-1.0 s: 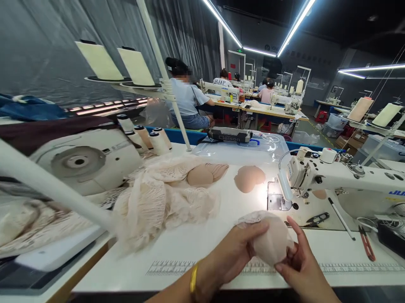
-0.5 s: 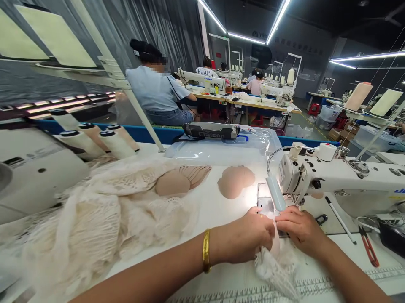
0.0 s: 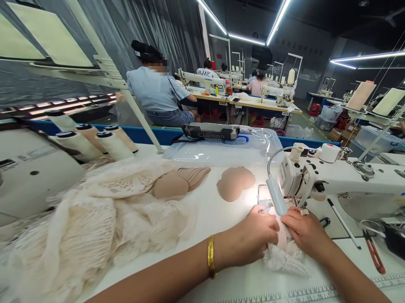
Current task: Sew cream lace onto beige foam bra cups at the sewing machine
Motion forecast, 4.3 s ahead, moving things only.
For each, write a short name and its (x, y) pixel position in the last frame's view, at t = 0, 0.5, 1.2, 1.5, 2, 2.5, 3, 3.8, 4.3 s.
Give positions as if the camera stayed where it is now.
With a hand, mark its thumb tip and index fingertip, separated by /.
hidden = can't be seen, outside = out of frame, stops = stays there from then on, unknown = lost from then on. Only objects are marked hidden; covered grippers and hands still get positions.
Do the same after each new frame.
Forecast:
beige foam bra cup with cream lace: (281, 243) (280, 241) (275, 232) (276, 226) (277, 224) (275, 225) (281, 226) (275, 217) (275, 214)
left hand: (261, 246)/(271, 253) (259, 244)/(268, 251) (260, 228)/(260, 235) (259, 225)/(260, 228) (255, 223)/(263, 227) (266, 242)/(263, 229) (253, 227)/(264, 231) (259, 216)/(270, 221) (261, 216)/(271, 219)
right hand: (291, 222)/(282, 226) (292, 223)/(283, 227) (293, 225)/(282, 229) (297, 222)/(285, 222) (297, 215)/(287, 211) (291, 221)/(283, 226) (299, 226)/(293, 232) (287, 219)/(279, 216) (293, 213)/(288, 214)

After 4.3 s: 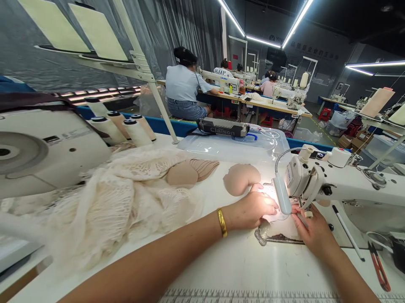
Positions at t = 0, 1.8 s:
beige foam bra cup with cream lace: (277, 214) (271, 196)
right hand: (296, 215)/(290, 215) (288, 224)/(282, 220)

